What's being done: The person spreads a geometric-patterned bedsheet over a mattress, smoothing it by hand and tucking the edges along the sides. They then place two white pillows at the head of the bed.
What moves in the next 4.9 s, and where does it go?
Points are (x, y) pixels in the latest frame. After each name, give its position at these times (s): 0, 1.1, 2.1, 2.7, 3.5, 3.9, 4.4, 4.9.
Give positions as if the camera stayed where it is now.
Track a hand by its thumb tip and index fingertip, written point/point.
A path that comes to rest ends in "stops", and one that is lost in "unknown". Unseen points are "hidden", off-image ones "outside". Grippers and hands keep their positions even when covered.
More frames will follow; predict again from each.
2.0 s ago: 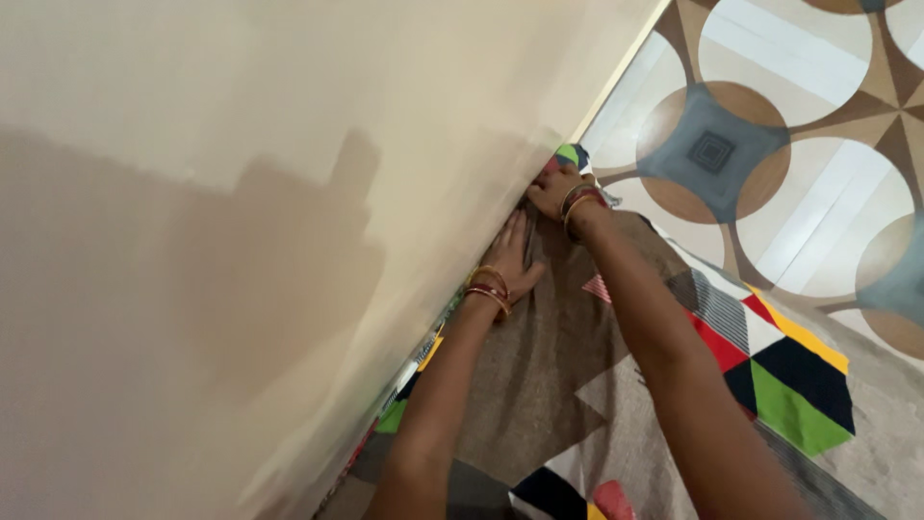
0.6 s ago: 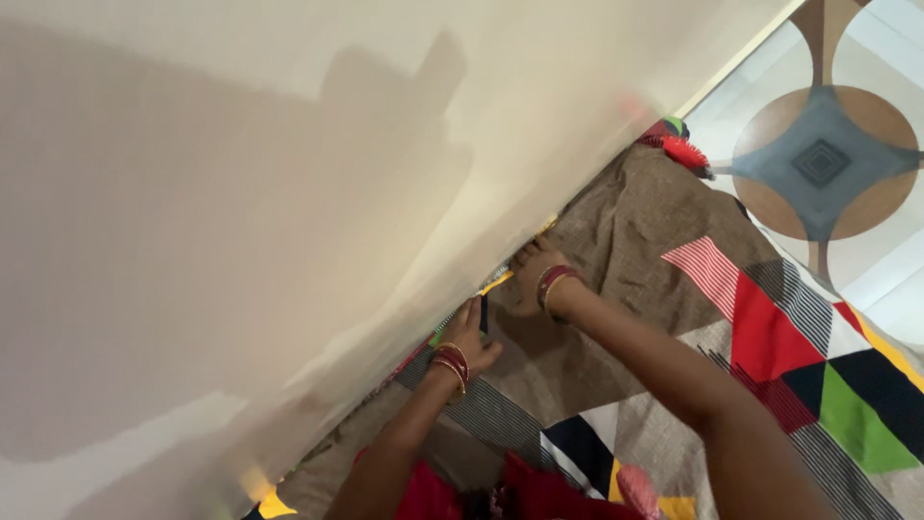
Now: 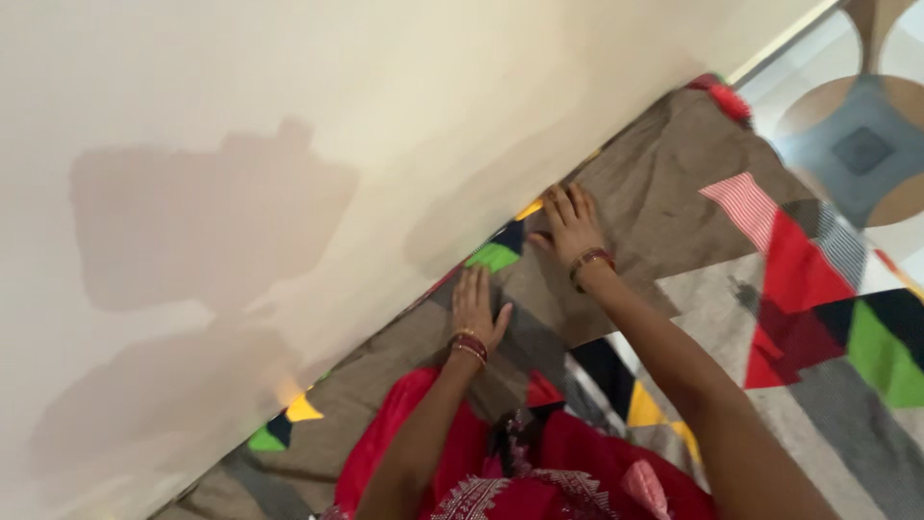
geometric-patterned bedsheet: (679, 332) (716, 369) (838, 447) outside outside outside outside outside
left hand: (507, 308)/(480, 270) (489, 296)/(465, 251) (781, 407)/(827, 306) outside outside outside outside outside
right hand: (530, 244)/(545, 199) (545, 310)/(547, 261) outside outside outside outside outside outside

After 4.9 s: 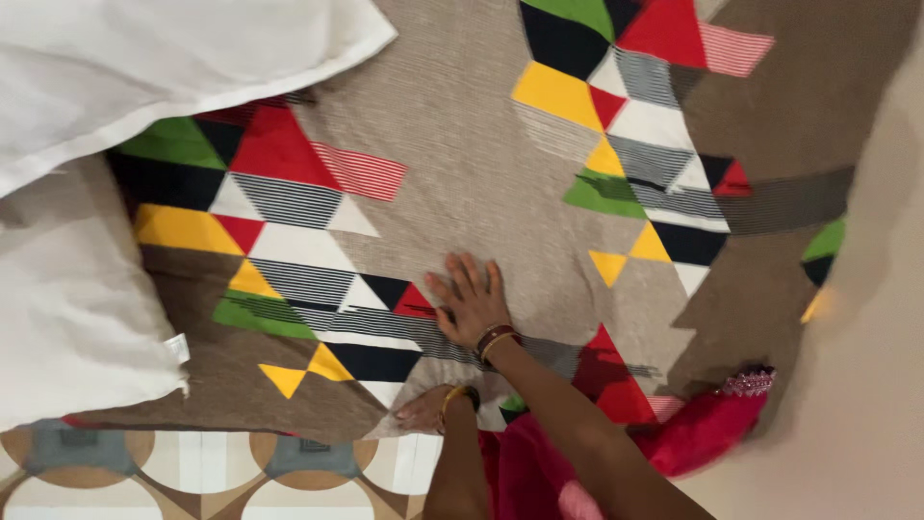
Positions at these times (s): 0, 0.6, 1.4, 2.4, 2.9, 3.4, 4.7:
geometric-patterned bedsheet: (462, 217) (566, 312) (614, 370) (590, 362) (655, 379) outside outside
left hand: (399, 413)/(402, 429) (490, 452)/(497, 456) (512, 480)/(504, 486) (482, 505)/(464, 506) outside outside outside
right hand: (442, 311)/(429, 273) (742, 422)/(780, 414) (756, 479)/(743, 473) (700, 466)/(757, 441) outside/(781, 512) outside outside

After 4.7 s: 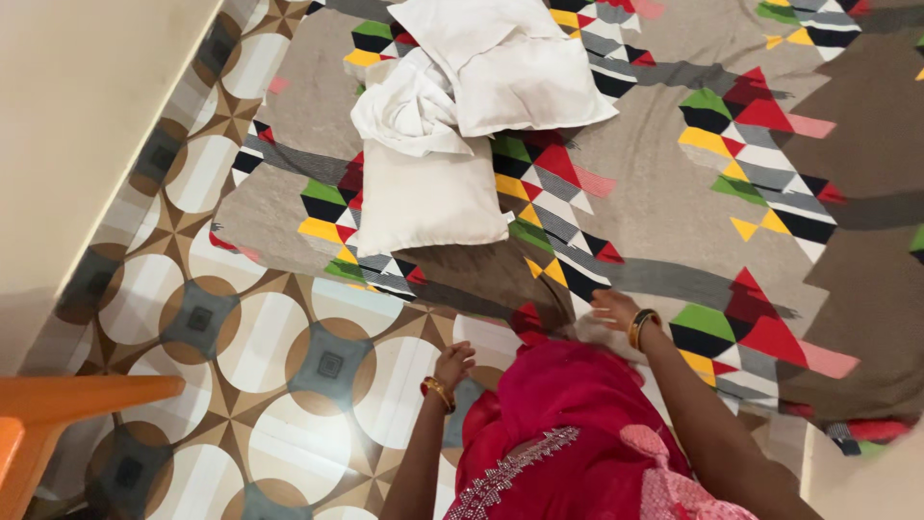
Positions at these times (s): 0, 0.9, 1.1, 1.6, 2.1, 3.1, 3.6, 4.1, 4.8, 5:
white pillow in a pillowcase: (505, 61) (505, 61) (505, 61) outside outside outside outside (901, 251) outside (865, 197)
stained off-white pillow: (427, 181) (427, 181) (409, 132) (403, 130) (408, 130) (432, 167) stops
left hand: (470, 340)/(473, 336) (396, 150)/(383, 142) (392, 111)/(378, 92) (360, 65)/(350, 62) (381, 61)/(377, 72) outside (701, 279)/(714, 294) (689, 305)/(692, 325) outside (916, 156)/(898, 137)
right hand: (594, 287)/(591, 291) (499, 117)/(495, 127) (471, 65)/(468, 77) outside/(432, 3) outside/(433, 1) outside outside outside/(922, 248) outside outside

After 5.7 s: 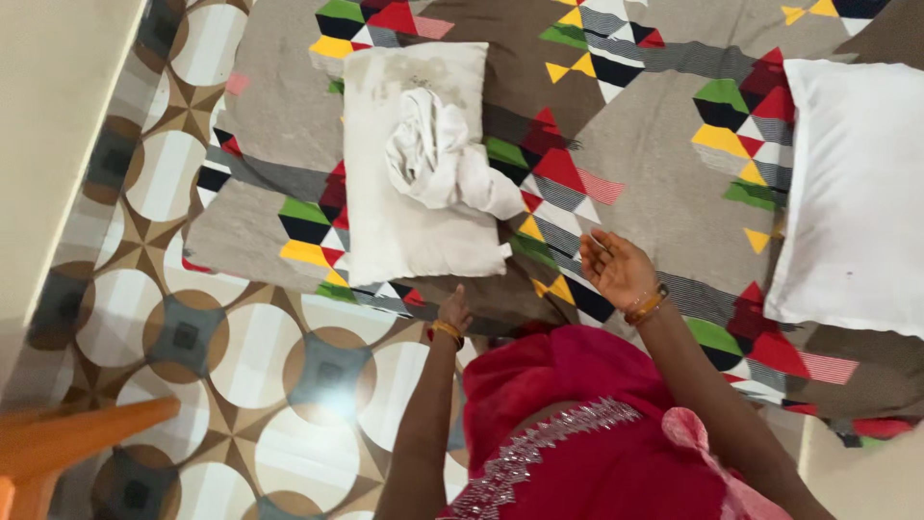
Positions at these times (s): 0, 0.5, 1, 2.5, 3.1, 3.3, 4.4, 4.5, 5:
stained off-white pillow: (419, 202) (419, 202) (419, 202) outside (795, 337) hidden hidden hidden hidden
crumpled white pillowcase: (440, 156) (402, 132) (525, 215) (589, 251) (589, 251) (589, 251) (589, 251) (589, 251) hidden
left hand: (460, 276)/(468, 287) (420, 171)/(378, 155) (478, 215)/(479, 230) (900, 409)/(904, 374) (459, 442)/(460, 426) (352, 508)/(359, 490) outside outside outside
right hand: (612, 234)/(597, 235) (622, 286)/(614, 284) (644, 295)/(633, 291) outside (521, 379)/(524, 351) (426, 414)/(433, 386) (30, 247)/(56, 237) outside/(14, 234) outside

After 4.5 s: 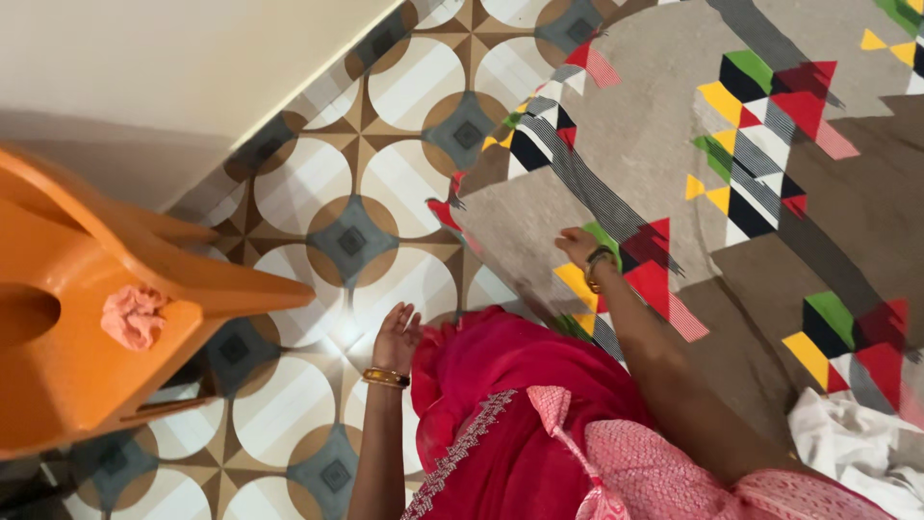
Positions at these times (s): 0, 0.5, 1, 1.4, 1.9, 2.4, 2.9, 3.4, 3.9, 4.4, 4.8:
geometric-patterned bedsheet: (736, 195) (736, 195) (736, 195) (736, 195) (736, 195) (736, 195) (736, 195) (800, 35) (774, 71) (780, 51) (791, 39)
left hand: (395, 312)/(402, 305) (182, 143)/(191, 144) outside outside outside outside outside (680, 1)/outside (691, 20)/(678, 21) outside (655, 7)/(649, 6)
right hand: (549, 237)/(556, 227) (419, 101)/(438, 104) (446, 48)/(462, 65) outside outside outside outside/(577, 1) (628, 62)/(609, 69) (613, 93)/(608, 86) (599, 66)/(588, 70) (598, 70)/(582, 73)

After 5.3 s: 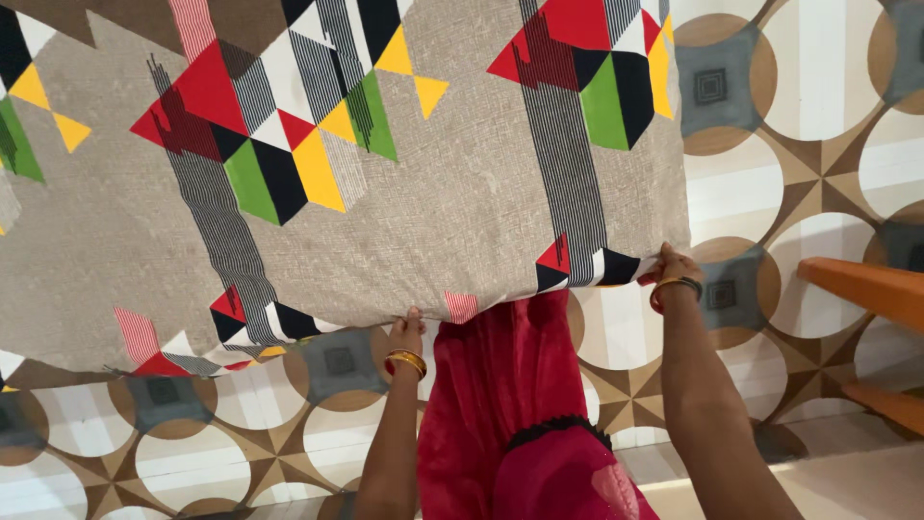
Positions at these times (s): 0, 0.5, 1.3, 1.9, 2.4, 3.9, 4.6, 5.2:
geometric-patterned bedsheet: (354, 166) (332, 161) (262, 227) (172, 253) (207, 267) (40, 317) outside outside
left hand: (414, 305)/(419, 316) (430, 317)/(422, 334) (197, 353)/(209, 358) (161, 396)/(179, 403) (130, 391)/(147, 395) outside outside outside
right hand: (664, 242)/(656, 252) (686, 236)/(695, 244) (246, 361)/(264, 315) (223, 380)/(230, 372) (239, 402)/(247, 395) outside outside outside

